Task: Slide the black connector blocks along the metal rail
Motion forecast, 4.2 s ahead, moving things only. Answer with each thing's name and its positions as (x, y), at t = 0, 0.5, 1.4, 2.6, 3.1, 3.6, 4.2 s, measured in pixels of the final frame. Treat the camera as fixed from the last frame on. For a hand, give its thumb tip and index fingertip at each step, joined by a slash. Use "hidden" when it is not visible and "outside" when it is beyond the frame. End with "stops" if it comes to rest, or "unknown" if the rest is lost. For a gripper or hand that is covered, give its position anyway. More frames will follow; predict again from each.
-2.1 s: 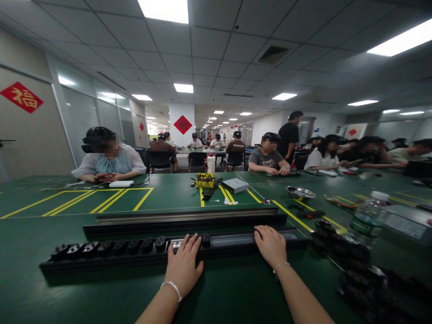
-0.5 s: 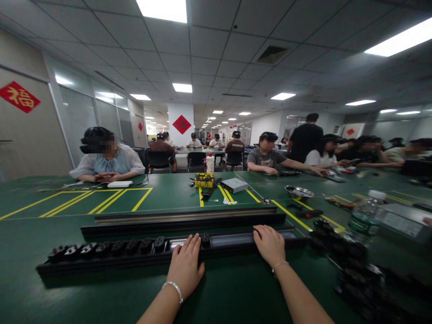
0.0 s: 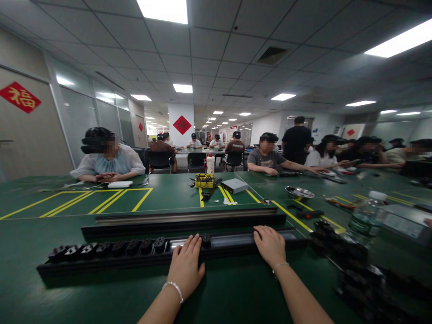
right hand: (257, 232)/(254, 229) (257, 232)/(254, 229) (257, 232)/(253, 229) (257, 232)/(253, 229) (243, 237)/(239, 229) stops

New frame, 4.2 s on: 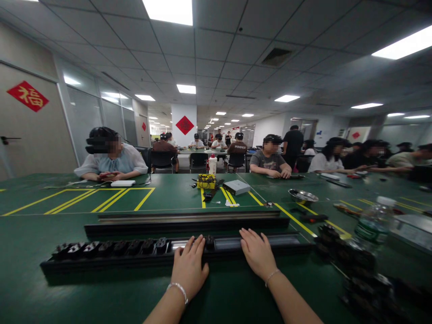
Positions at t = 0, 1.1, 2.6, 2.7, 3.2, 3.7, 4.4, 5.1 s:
left hand: (202, 264)/(205, 240) (204, 260)/(206, 239) (204, 258)/(206, 239) (205, 258)/(206, 239) (207, 256)/(206, 239) stops
right hand: (242, 240)/(237, 232) (234, 244)/(230, 234) (228, 249)/(223, 237) (228, 249)/(223, 237) (228, 251)/(223, 239) (228, 251)/(223, 240) stops

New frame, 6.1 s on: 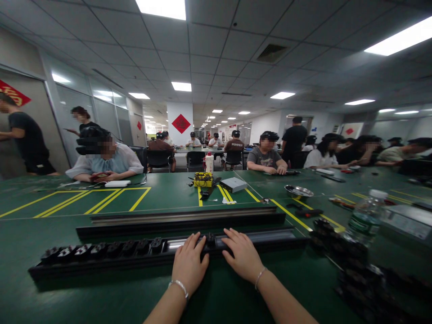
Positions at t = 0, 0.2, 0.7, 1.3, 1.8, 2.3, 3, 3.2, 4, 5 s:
right hand: (225, 252)/(220, 241) (225, 252)/(220, 241) (225, 253)/(220, 241) (225, 259)/(221, 243) (223, 260)/(222, 247) (220, 252)/(221, 236) (220, 256)/(218, 239) (221, 262)/(219, 241) (219, 252)/(216, 234) (220, 249)/(216, 233)

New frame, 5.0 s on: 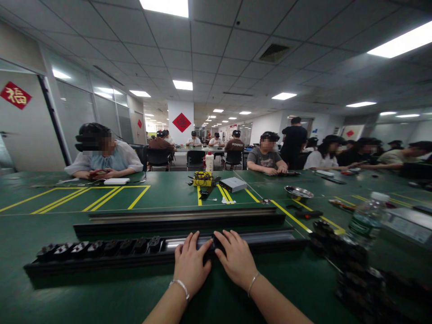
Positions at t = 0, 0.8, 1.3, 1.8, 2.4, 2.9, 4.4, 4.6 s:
right hand: (218, 249)/(215, 233) (219, 249)/(215, 234) (220, 251)/(216, 235) (221, 250)/(217, 235) (222, 245)/(216, 235) (223, 244)/(216, 235) stops

